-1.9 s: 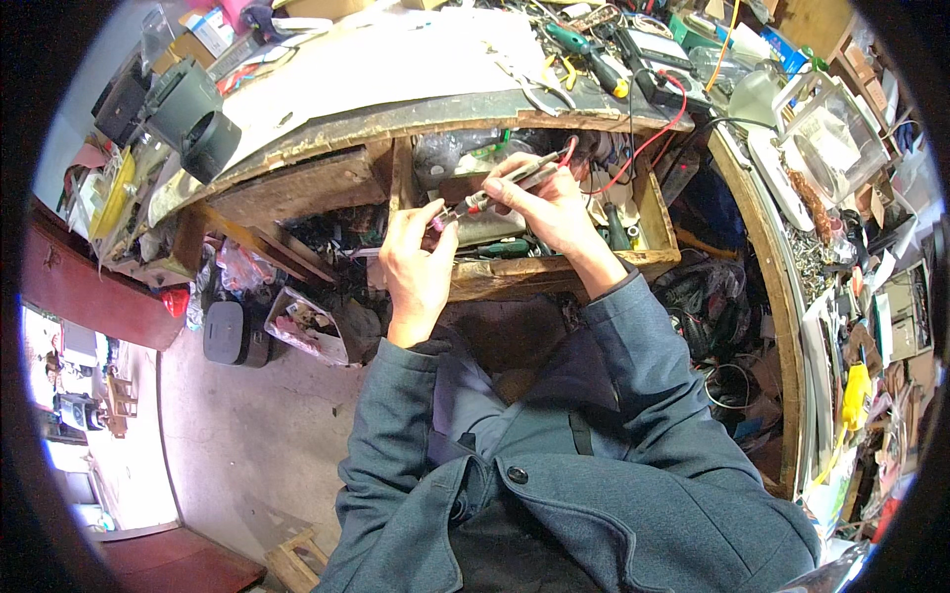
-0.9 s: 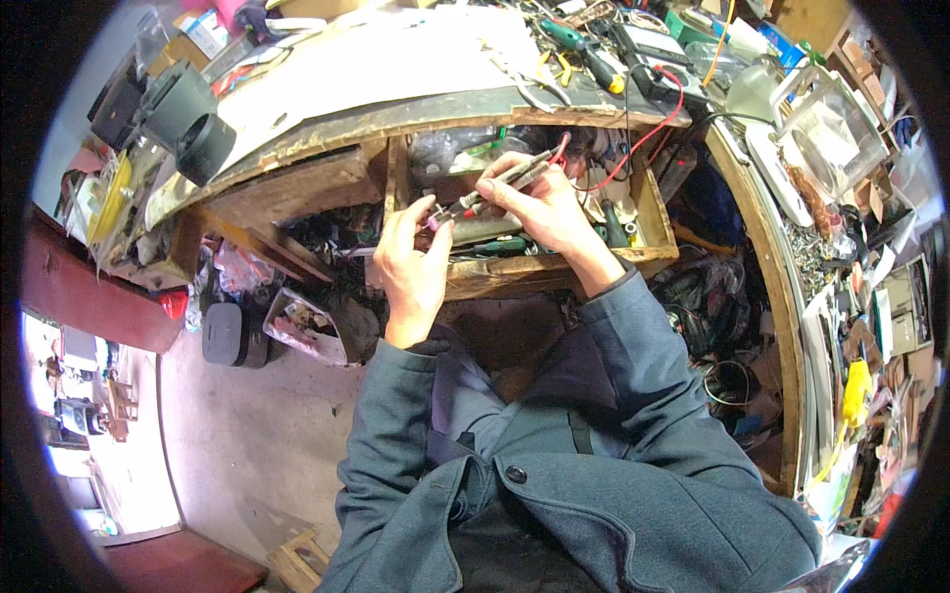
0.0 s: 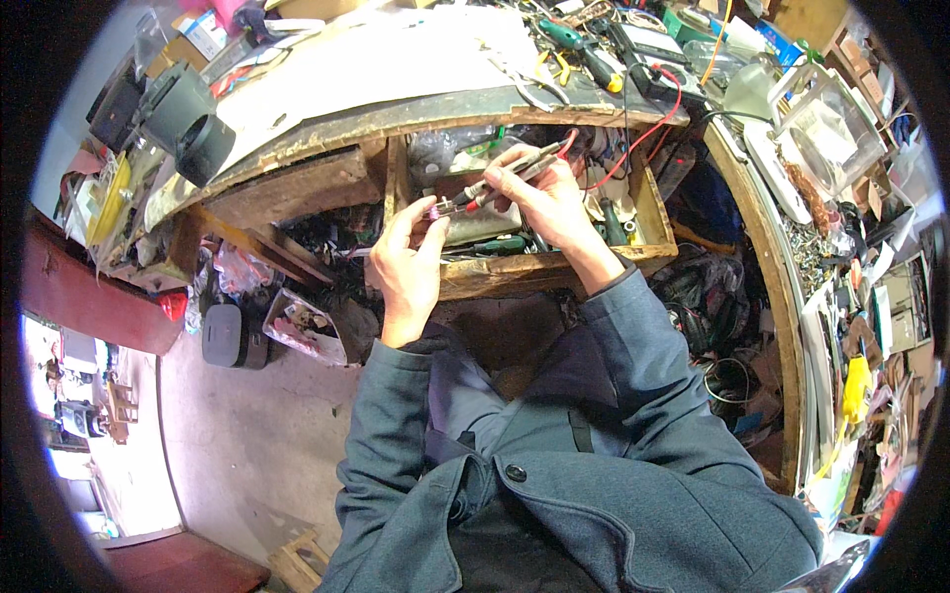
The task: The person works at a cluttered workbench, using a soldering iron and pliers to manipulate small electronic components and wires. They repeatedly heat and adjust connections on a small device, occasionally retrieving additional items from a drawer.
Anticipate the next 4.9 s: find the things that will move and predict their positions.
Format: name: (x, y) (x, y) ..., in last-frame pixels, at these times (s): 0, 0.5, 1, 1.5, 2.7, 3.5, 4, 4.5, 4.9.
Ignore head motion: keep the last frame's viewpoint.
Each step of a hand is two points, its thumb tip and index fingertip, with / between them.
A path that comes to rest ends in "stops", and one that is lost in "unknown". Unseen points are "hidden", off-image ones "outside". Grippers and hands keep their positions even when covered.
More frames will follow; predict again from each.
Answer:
red and black multimeter probes: (512, 172) (514, 171) (513, 174) (526, 162) (505, 213) (477, 216) (469, 216) (477, 197) (509, 179)
left hand: (440, 224)/(431, 201) (441, 225)/(431, 202) (445, 226)/(434, 206) (451, 224)/(442, 207) (412, 207)/(419, 201) (361, 254)/(366, 252) (373, 271)/(372, 262) (471, 204)/(465, 180) (487, 228)/(485, 199)
right hand: (491, 172)/(489, 174) (490, 170)/(490, 178) (486, 178)/(486, 181) (502, 159)/(498, 170) (487, 219)/(510, 202) (484, 222)/(495, 213) (471, 232)/(485, 217) (474, 208)/(479, 199) (493, 179)/(498, 172)

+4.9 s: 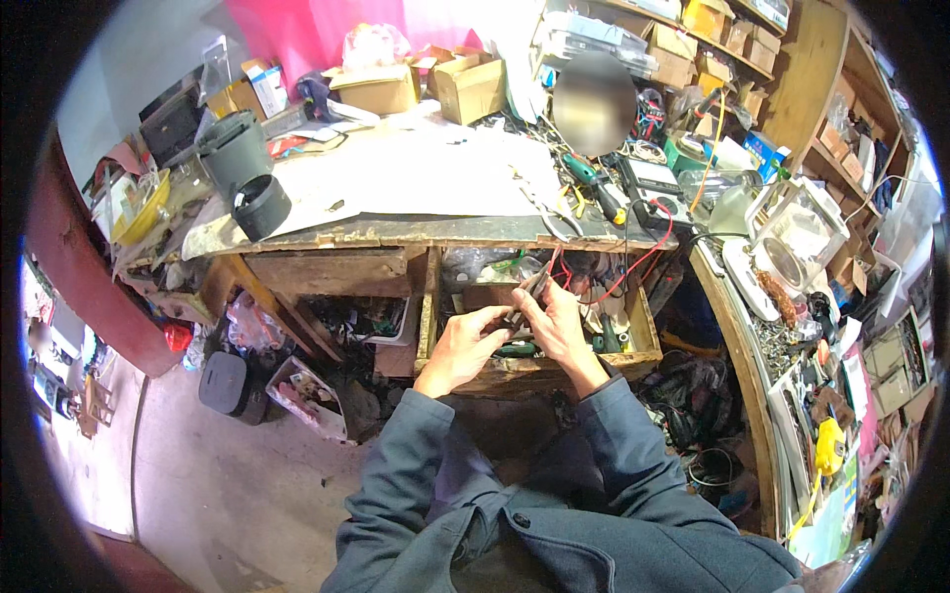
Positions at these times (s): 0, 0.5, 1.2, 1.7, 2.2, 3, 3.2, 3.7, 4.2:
red and black multimeter probes: (530, 294) (636, 277) (663, 326) hidden hidden hidden hidden hidden hidden
long screwdriver with black and yellow handle: (606, 197) (606, 197) (606, 197) (606, 197) (584, 173) (522, 190) (516, 190) (518, 187) (515, 209)
green-handled screwdriver: (579, 169) (579, 169) (579, 169) (579, 169) (568, 158) (512, 181) (503, 183) (501, 182) (495, 196)
left hand: (509, 332)/(508, 308) (515, 333)/(516, 320) (513, 336)/(511, 322) (518, 341)/(507, 336) (513, 339)/(500, 339) stops
right hand: (518, 293)/(521, 287) (628, 268)/(623, 272) (648, 324)/(658, 309) (627, 268)/(633, 256) (568, 174)/(577, 161) (502, 188)/(509, 181) (490, 191)/(502, 171) (490, 195)/(497, 184) (498, 206)/(493, 180)

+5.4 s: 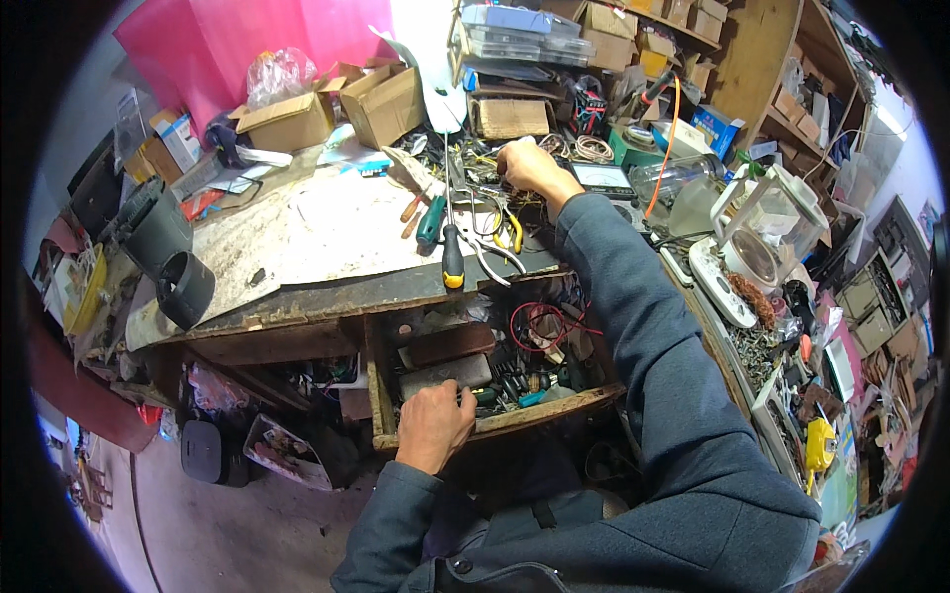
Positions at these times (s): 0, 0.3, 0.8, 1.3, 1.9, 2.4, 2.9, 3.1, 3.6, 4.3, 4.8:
small metal thermostat switch: hidden hidden hidden hidden hidden hidden hidden hidden (512, 156) (444, 369) (437, 372)
left hand: (467, 391)/(454, 395) (465, 392)/(452, 399) (467, 392)/(453, 402) (468, 392)/(453, 403) (467, 392)/(453, 403) (468, 393)/(454, 404) (470, 393)/(456, 404) (468, 391)/(455, 401) (465, 386)/(451, 394) (441, 382)/(442, 366) (436, 378)/(438, 370)
right hand: (511, 171)/(503, 169) (528, 150)/(521, 142) (535, 165)/(522, 142) (539, 157)/(518, 143) (538, 139)/(528, 119) (523, 136)/(530, 128) (529, 126)/(529, 123) (530, 124)/(531, 118) (515, 153)/(515, 149) (467, 382)/(462, 375) (503, 262)/(502, 249)

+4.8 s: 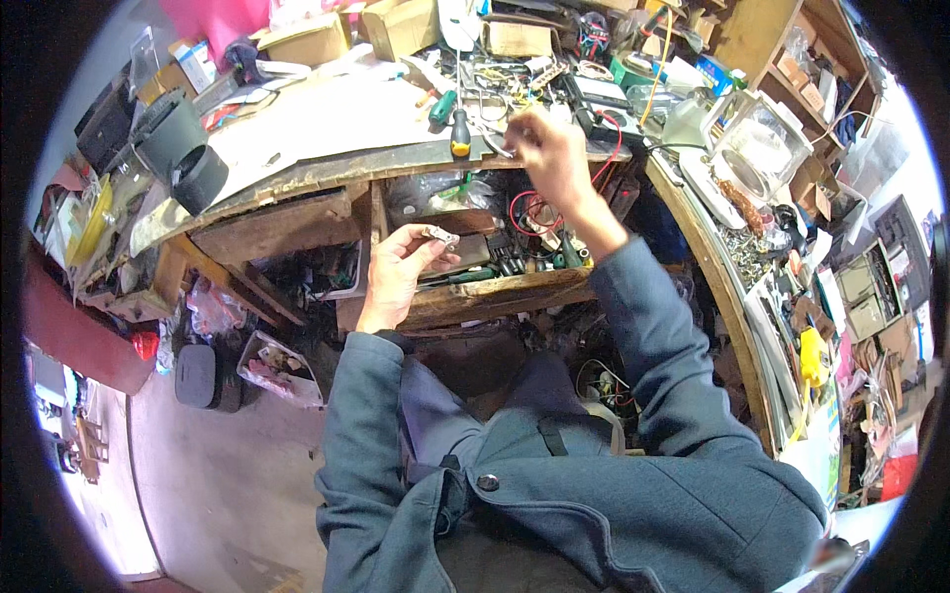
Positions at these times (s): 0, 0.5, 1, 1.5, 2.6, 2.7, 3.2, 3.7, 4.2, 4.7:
red and black multimeter probes: hidden hidden hidden (629, 300) (520, 217) (520, 219) stops
right hand: (511, 136)/(511, 125) (564, 172)/(566, 157) (614, 240)/(609, 243) (622, 304)/(621, 291) (512, 199)/(508, 208) (505, 204)/(503, 210) (500, 209)/(500, 215) (488, 215)/(488, 222) (491, 215)/(490, 222) (496, 209)/(495, 218)

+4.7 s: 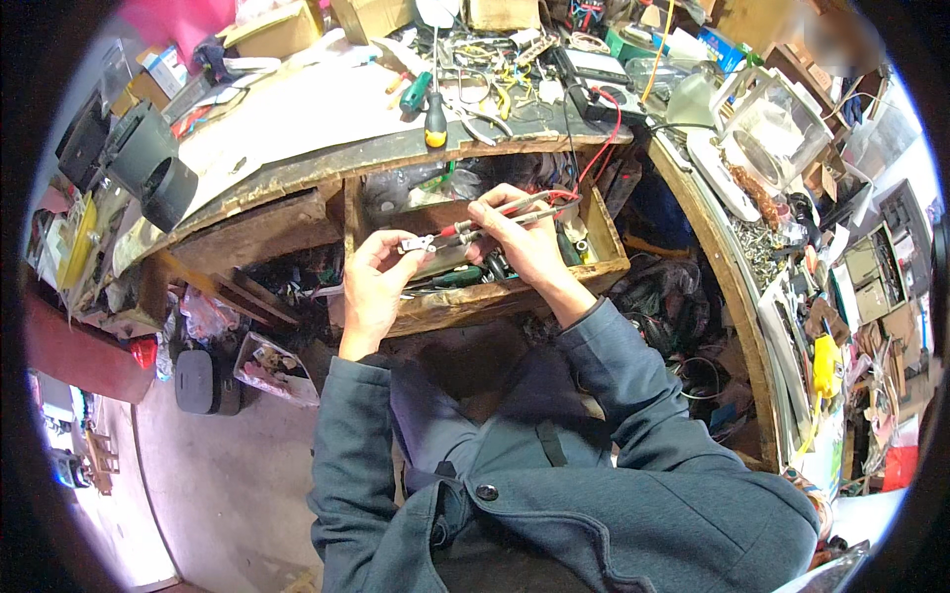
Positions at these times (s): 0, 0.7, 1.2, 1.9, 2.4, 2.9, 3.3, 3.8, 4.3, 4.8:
red and black multimeter probes: (497, 219) (491, 223) (486, 231) (474, 242) (477, 241) (476, 242) (476, 246) (476, 246) (477, 244) (499, 221)
right hand: (476, 206)/(475, 215) (464, 216)/(468, 225) (450, 235)/(444, 229) (444, 250)/(444, 240) (445, 248)/(449, 240) (444, 249)/(449, 241) (444, 254)/(449, 245) (447, 257)/(449, 248) (448, 251)/(451, 246) (464, 218)/(471, 221)

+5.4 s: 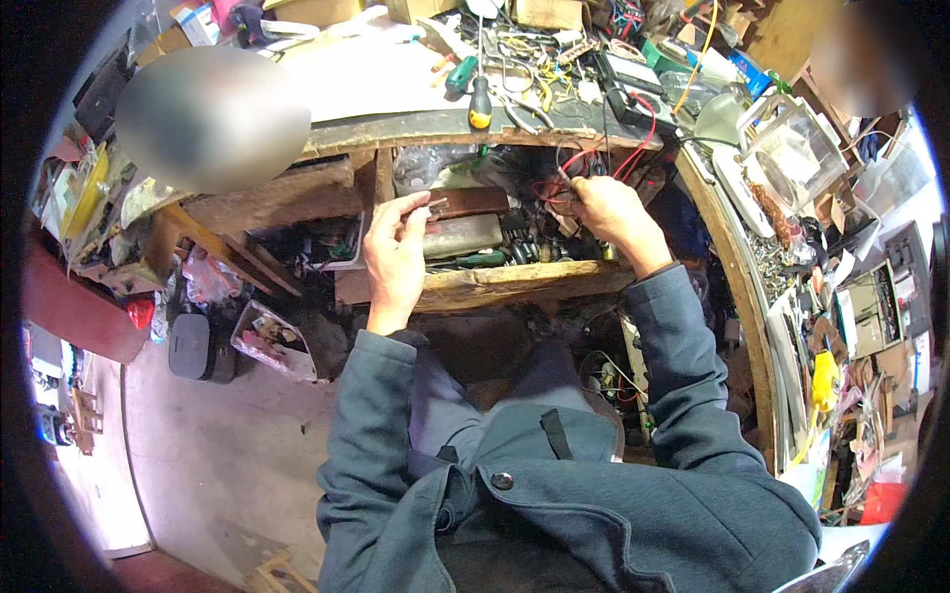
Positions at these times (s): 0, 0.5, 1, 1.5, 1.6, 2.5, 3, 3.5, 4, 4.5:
red and black multimeter probes: (576, 193) (509, 230) (516, 239) (522, 249) (522, 249) (522, 249) (522, 249) (522, 249) hidden hidden
small metal thermostat switch: (436, 206) (421, 207) (420, 216) (418, 217) (418, 213) (426, 204) (436, 204) stops
thin metal needle file: hidden hidden hidden (452, 224) (453, 211) (486, 161) (485, 189) (480, 198) (476, 205) (471, 216)
left hand: (421, 212)/(423, 195) (406, 213)/(410, 200) (402, 224)/(403, 207) (403, 221)/(403, 207) (401, 217)/(403, 205) (424, 214)/(418, 200) (427, 214)/(426, 198) stops
right hand: (570, 203)/(580, 193) (503, 247)/(506, 231) (481, 278)/(480, 271) (474, 235)/(468, 224) (481, 225)/(467, 218) (493, 147)/(489, 152) (486, 192)/(478, 185) (474, 203)/(467, 196) (468, 212)/(462, 203) (465, 223)/(459, 216)

